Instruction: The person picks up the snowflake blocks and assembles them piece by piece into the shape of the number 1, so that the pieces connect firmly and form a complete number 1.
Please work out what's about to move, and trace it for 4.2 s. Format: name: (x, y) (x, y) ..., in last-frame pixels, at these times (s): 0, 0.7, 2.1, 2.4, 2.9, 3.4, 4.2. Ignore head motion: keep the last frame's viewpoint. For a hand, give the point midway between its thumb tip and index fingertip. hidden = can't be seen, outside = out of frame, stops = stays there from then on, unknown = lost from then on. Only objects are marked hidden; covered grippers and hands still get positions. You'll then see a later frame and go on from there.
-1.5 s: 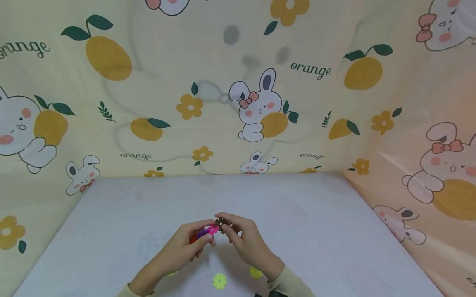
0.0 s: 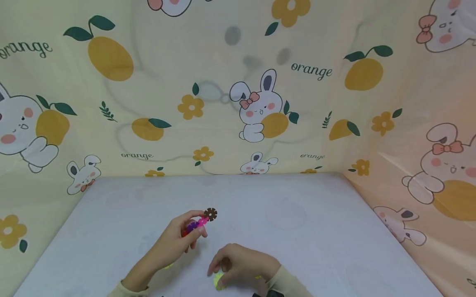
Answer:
multicolored snowflake block chain: (192, 227) (193, 228) (195, 234) (198, 236) (203, 239) (205, 242) (206, 242)
neon yellow snowflake block: (219, 280) (221, 269) (226, 221) (225, 222) (222, 226) stops
left hand: (211, 221) (211, 221) (215, 230) (216, 234) (216, 231) stops
right hand: (218, 279) (222, 272) (228, 218) (227, 219) (224, 223) stops

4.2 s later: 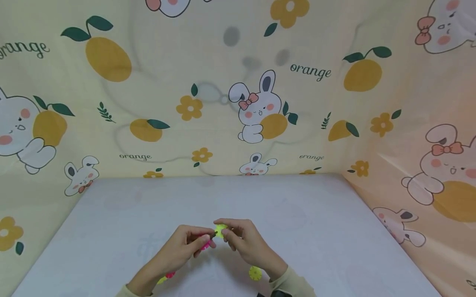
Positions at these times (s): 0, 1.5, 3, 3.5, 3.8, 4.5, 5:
multicolored snowflake block chain: (205, 244) (199, 254) (186, 260) (186, 260) (189, 257) (196, 249) (196, 241)
neon yellow snowflake block: (255, 273) (255, 273) (254, 271) (252, 259) (250, 243) (234, 223) (229, 225)
right hand: (222, 227) (218, 233) (255, 272) (252, 258) (249, 238) (236, 219) (234, 222)

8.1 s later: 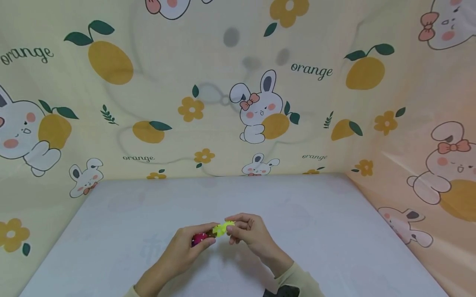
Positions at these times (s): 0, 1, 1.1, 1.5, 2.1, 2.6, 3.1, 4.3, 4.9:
multicolored snowflake block chain: (198, 239) (204, 248) (205, 247) (215, 242) (218, 244) (220, 246) (219, 249) (215, 254) (214, 254)
neon yellow snowflake block: (219, 230) (226, 223) (227, 223) (235, 218) (233, 216) (231, 216) (227, 219) (216, 226) (215, 228)
neon yellow snowflake block: (228, 226) (235, 218) (236, 217) (244, 210) (240, 207) (236, 207) (232, 211) (218, 218) (216, 221)
left hand: (223, 232) (220, 228) (219, 228) (223, 239) (226, 242) (225, 241) (226, 247) (222, 254) (221, 255)
right hand: (229, 225) (230, 221) (232, 219) (239, 211) (240, 212) (237, 217) (233, 220) (226, 225) (224, 229)

